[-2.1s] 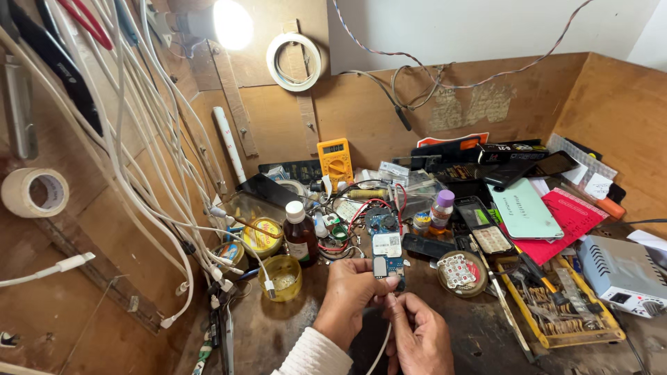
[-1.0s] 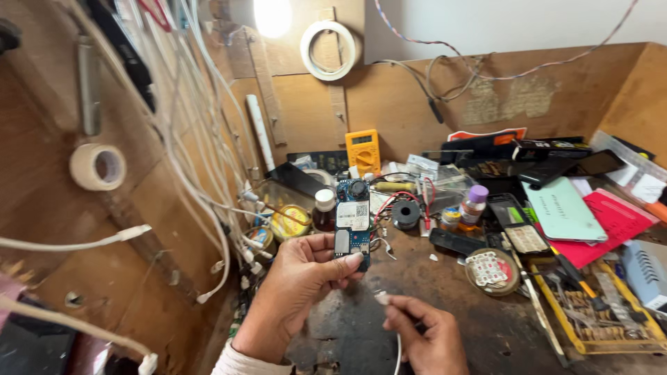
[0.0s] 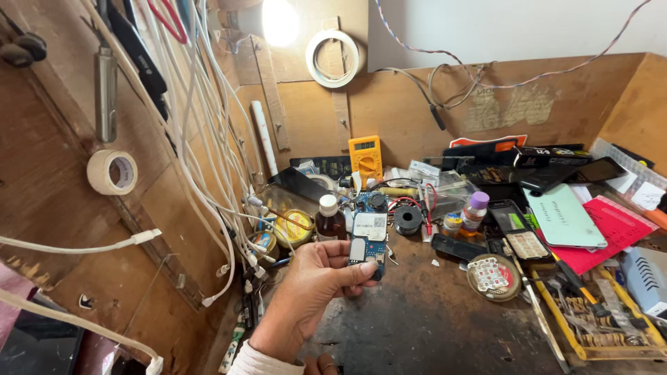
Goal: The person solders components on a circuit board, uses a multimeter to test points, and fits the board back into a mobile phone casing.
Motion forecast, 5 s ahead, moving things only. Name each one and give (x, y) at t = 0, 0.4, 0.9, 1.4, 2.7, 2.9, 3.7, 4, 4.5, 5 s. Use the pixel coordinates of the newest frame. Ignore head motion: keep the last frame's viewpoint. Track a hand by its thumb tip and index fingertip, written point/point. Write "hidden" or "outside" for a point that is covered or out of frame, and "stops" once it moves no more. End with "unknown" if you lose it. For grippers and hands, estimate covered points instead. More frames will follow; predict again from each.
phone circuit board with screen: (369, 234) (379, 235) (424, 262) (410, 271) (395, 267) (399, 263) (410, 261) stops
white keypad membrane: (488, 274) (488, 274) (488, 274) (488, 274) (468, 271) (439, 280) (417, 282) stops
left hand: (370, 265)/(371, 255) (383, 266)/(382, 255) (419, 273)/(409, 266) (411, 268)/(409, 265) (391, 248)/(405, 253) (401, 266)/(405, 253) (395, 268)/(408, 248) (412, 283)/(410, 248) stops
right hand: (323, 354)/(330, 341) (423, 257)/(437, 238) (431, 263)/(423, 272) (430, 272)/(428, 268) (481, 265)/(485, 267) (449, 278)/(451, 267) (427, 275)/(426, 271) (425, 274)/(424, 272) stops

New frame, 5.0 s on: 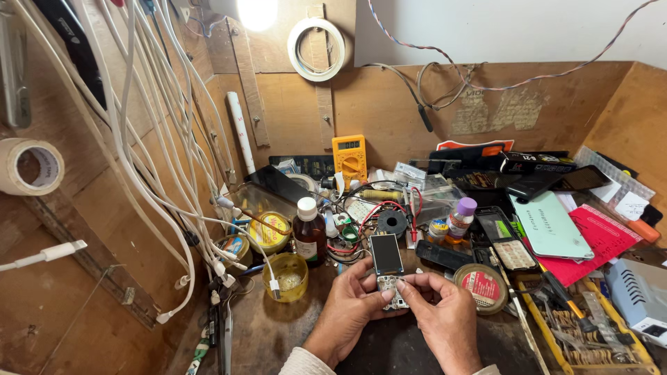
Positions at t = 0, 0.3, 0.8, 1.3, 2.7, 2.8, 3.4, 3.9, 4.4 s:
left hand: (393, 291)/(391, 257) (392, 291)/(391, 258) (392, 290)/(391, 259) (389, 289)/(387, 256) (394, 283)/(398, 274) (393, 283)/(397, 274) (393, 279)/(398, 277) stops

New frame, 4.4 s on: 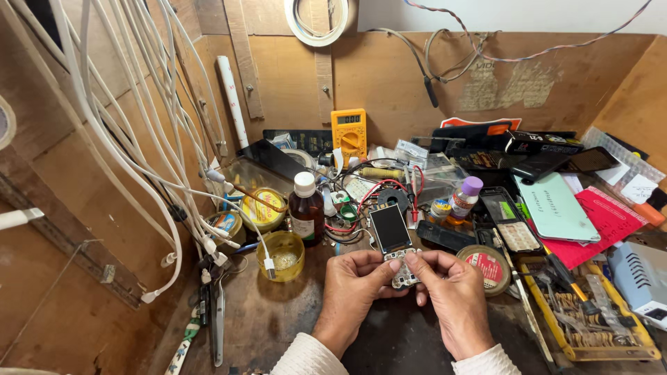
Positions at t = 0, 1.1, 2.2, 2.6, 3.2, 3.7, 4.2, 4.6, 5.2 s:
left hand: (395, 260)/(399, 260) (394, 259)/(394, 251) (398, 260)/(395, 254) (400, 269)/(400, 245) (398, 271)/(399, 241) stops

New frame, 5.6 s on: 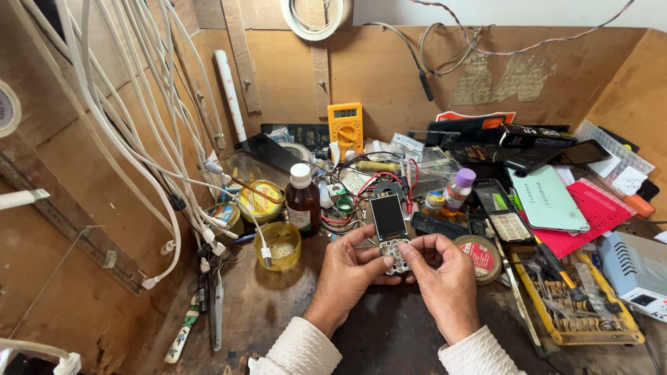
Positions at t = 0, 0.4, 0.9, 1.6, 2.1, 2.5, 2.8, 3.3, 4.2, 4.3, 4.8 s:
left hand: (392, 257)/(391, 227) (393, 257)/(392, 228) (397, 251)/(400, 240) (390, 248)/(394, 243) (395, 255)/(396, 251) (396, 258)/(397, 254) (397, 256)/(398, 249) (393, 253)/(395, 249) (391, 248)/(391, 254) stops
right hand: (402, 246)/(407, 248) (403, 247)/(403, 243) (406, 246)/(405, 247) (405, 251)/(402, 249) (408, 247)/(405, 246) (413, 242)/(406, 241) (414, 242)/(408, 239) (411, 244)/(405, 242) (411, 246)/(403, 244) (410, 245)/(402, 243) (467, 229)/(473, 228)

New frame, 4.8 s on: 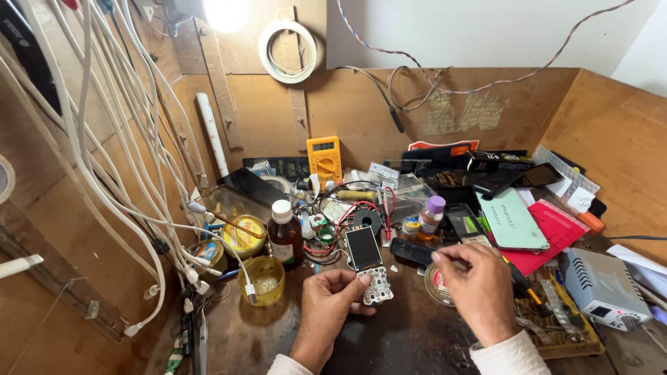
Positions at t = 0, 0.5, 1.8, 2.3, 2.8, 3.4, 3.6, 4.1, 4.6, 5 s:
phone circuit board with screen: (368, 265) (370, 268) (371, 265) (383, 274) (371, 286) (354, 298) stops
white keypad membrane: (375, 285) (377, 288) (377, 286) (387, 297) (379, 308) (369, 318) (365, 314) stops
left hand: (365, 275)/(368, 284) (369, 278)/(369, 286) (368, 275)/(371, 284) (378, 287)/(379, 291) (368, 297)/(365, 300) (367, 343)/(361, 312) (367, 343)/(359, 312) (363, 344)/(357, 313) (364, 351)/(358, 310) (370, 362)/(359, 310)
right hand: (438, 254)/(443, 252) (472, 238)/(479, 236) (409, 280)/(405, 280) (398, 289)/(394, 289) (387, 298)/(384, 304) (365, 303)/(372, 310) (364, 302)/(373, 308) (370, 330)/(371, 289) (374, 336)/(376, 290) (372, 343)/(375, 291)

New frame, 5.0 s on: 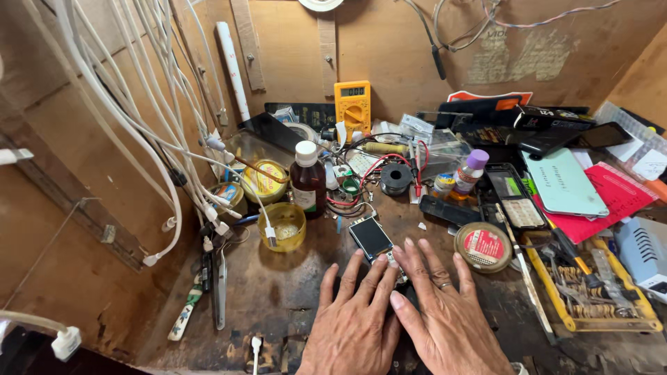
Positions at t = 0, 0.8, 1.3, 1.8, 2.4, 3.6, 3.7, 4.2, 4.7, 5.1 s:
phone circuit board with screen: (378, 250) (376, 238) (377, 222) (373, 216) (371, 214) (376, 219) (377, 218) stops
white keypad membrane: (393, 268) (390, 252) (390, 237) (387, 230) stops
left hand: (396, 318)/(388, 265) (396, 305)/(386, 250) (392, 285)/(386, 233) (377, 261)/(383, 225) (385, 264)/(386, 222) (371, 253)/(382, 232) (371, 253)/(383, 231) (372, 251)/(382, 232) (377, 253)/(382, 226) (381, 260)/(378, 226)
right hand: (400, 299)/(407, 247) (392, 283)/(400, 233) (390, 266)/(402, 220) (391, 254)/(395, 213) (389, 253)/(394, 211) (400, 252)/(403, 210) (402, 250)/(403, 211) (413, 246)/(403, 218) (389, 262)/(397, 218) (388, 261)/(397, 217)

